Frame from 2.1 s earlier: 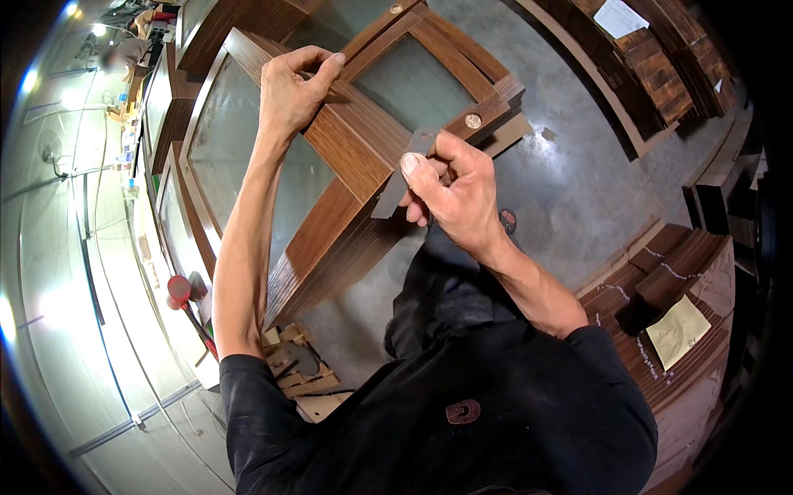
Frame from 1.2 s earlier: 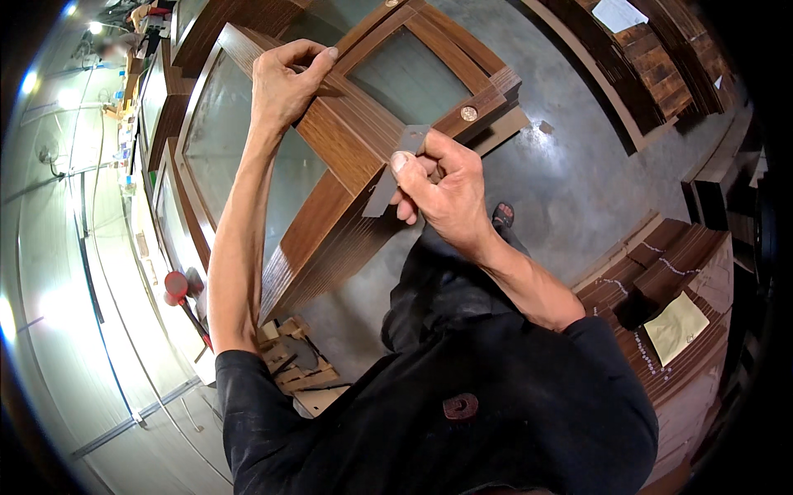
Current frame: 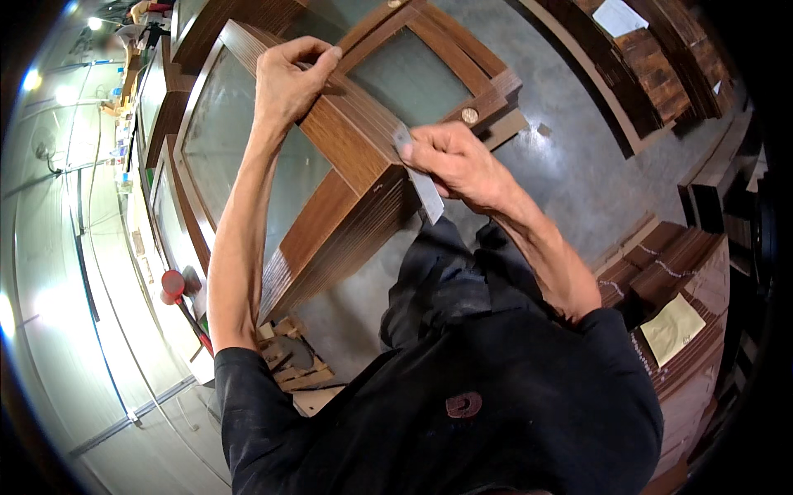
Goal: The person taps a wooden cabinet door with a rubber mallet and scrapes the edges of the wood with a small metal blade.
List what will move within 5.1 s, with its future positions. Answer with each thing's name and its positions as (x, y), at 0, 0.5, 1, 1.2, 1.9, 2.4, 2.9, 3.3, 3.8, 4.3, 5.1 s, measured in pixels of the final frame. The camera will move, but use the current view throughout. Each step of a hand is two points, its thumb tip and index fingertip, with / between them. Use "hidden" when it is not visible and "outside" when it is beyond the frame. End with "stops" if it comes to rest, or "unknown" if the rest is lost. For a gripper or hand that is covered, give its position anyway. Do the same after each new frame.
small flat metal blade: (419, 177) (429, 173) (414, 167) (402, 181) (435, 161) (431, 177) (452, 179) (443, 162) (452, 183) (449, 191) (442, 191)
left hand: (337, 54)/(331, 55) (334, 53)/(328, 56) (333, 54)/(328, 55) (329, 55)/(326, 56) (325, 56)/(323, 56) (329, 56)/(325, 56) (322, 58)/(321, 59) (327, 56)/(325, 60) (308, 60)/(308, 68) (304, 51)/(305, 59) (301, 51)/(301, 62)
right hand: (405, 150)/(430, 179) (418, 147)/(428, 179) (418, 148)/(424, 176) (411, 160)/(411, 183) (440, 157)/(437, 164) (422, 159)/(435, 178) (449, 168)/(452, 184) (443, 165)/(444, 158) (448, 184)/(448, 181) (448, 189)/(457, 179) (443, 187)/(452, 169)

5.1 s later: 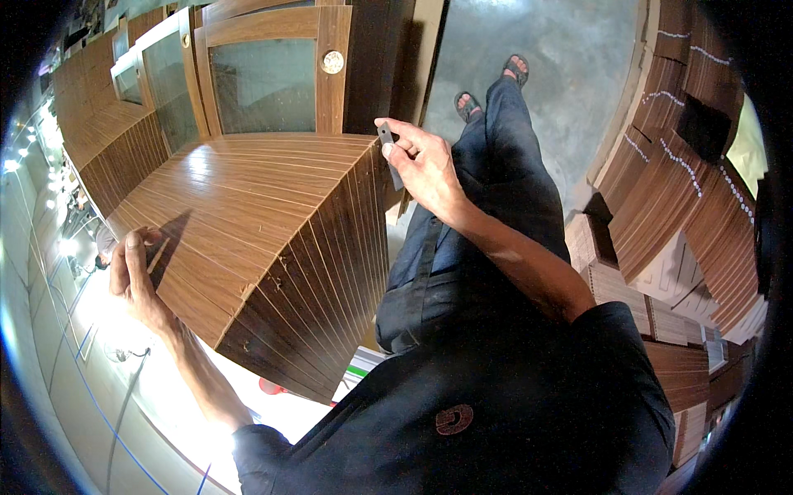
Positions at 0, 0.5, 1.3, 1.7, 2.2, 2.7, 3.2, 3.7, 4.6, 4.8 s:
small flat metal blade: (392, 156) (391, 152) (386, 151) (394, 136) (385, 137) (379, 136) (358, 169) (379, 155) (406, 138) (375, 137)
right hand: (389, 150)/(382, 122) (389, 147)/(384, 119) (382, 153)/(377, 124) (397, 147)/(384, 121) (393, 141)/(381, 124) (391, 139)/(377, 122) (373, 161)/(355, 144) (407, 131)/(403, 125) (405, 138)/(403, 128) (379, 137)/(374, 121)

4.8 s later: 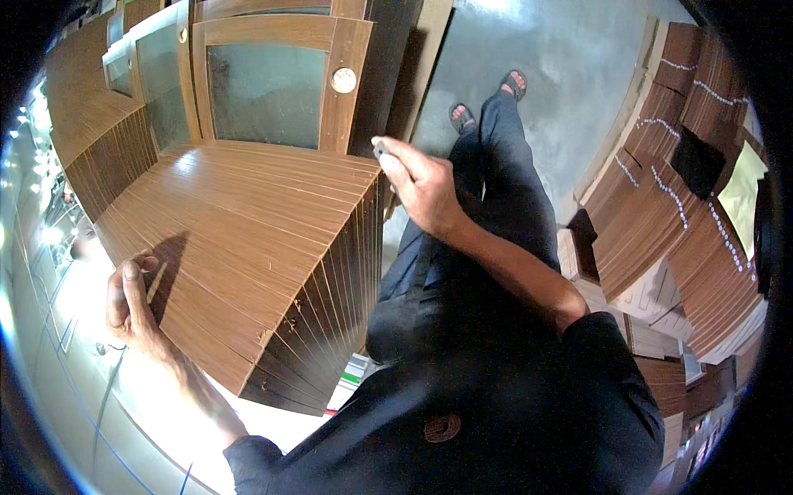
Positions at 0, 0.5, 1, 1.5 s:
small flat metal blade: (383, 157) (381, 151) (367, 153) (364, 151)

